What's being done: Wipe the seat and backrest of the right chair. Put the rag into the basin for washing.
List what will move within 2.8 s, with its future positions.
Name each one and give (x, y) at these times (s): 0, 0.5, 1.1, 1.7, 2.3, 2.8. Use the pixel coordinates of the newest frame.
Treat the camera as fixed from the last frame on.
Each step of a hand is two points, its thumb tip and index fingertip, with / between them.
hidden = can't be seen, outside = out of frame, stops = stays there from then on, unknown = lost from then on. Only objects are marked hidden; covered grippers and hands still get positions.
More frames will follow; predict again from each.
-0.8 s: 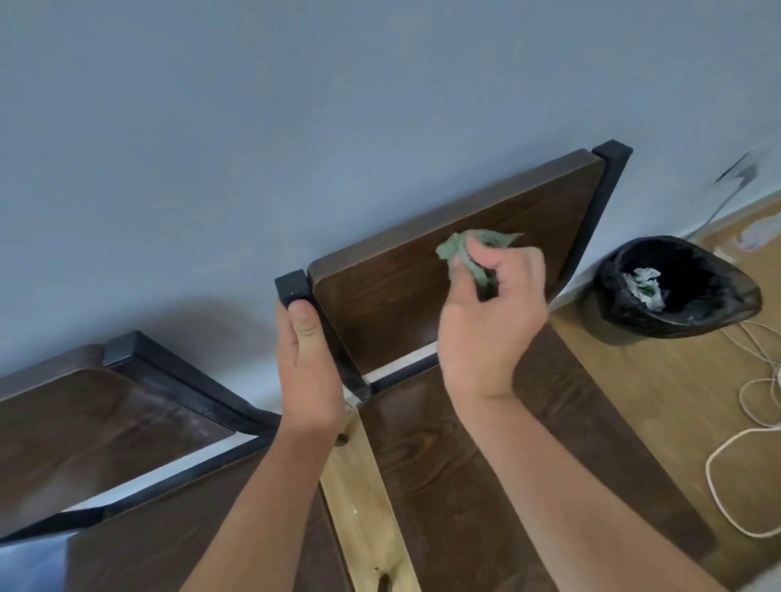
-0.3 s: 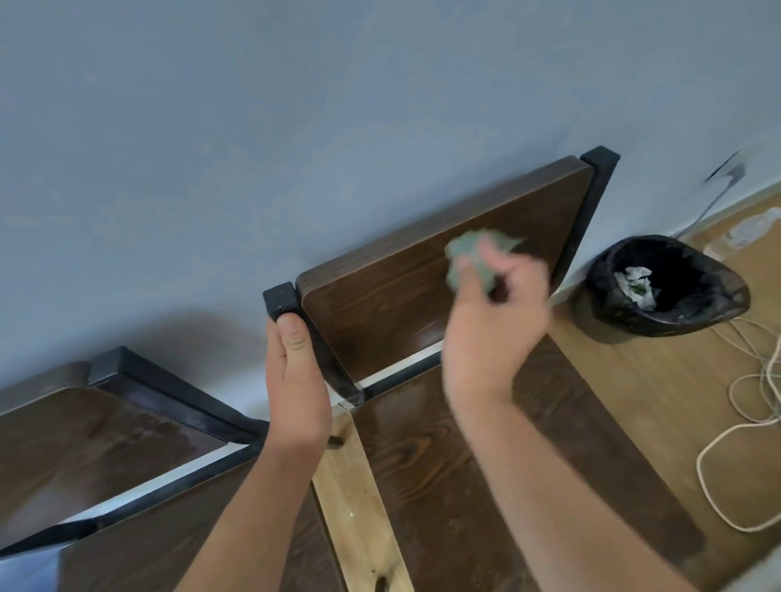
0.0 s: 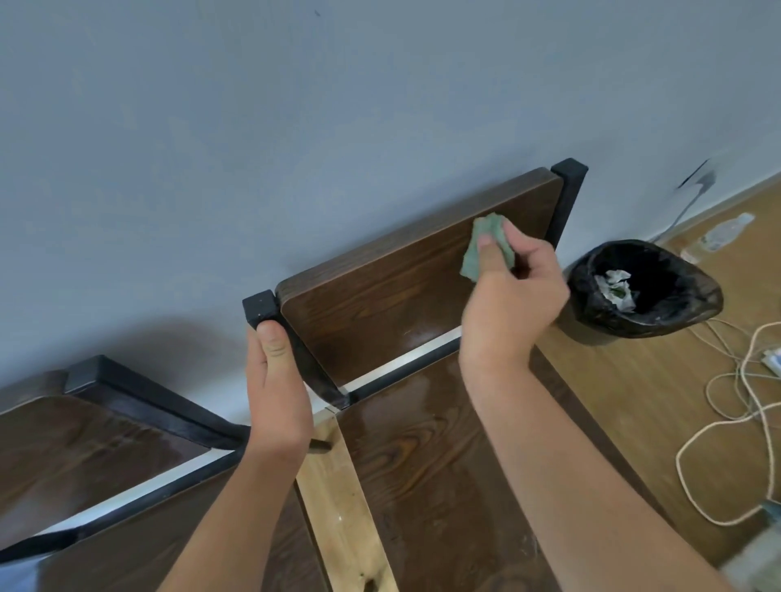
green rag: (486, 244) (452, 348) (517, 271) (326, 476) outside outside
left hand: (264, 325)/(288, 304) (257, 322)/(286, 301) (266, 322)/(295, 302) (242, 434)/(239, 389) outside outside
right hand: (487, 242)/(503, 229) (472, 321)/(473, 315) (522, 263)/(534, 255) (323, 450)/(320, 442) outside outside

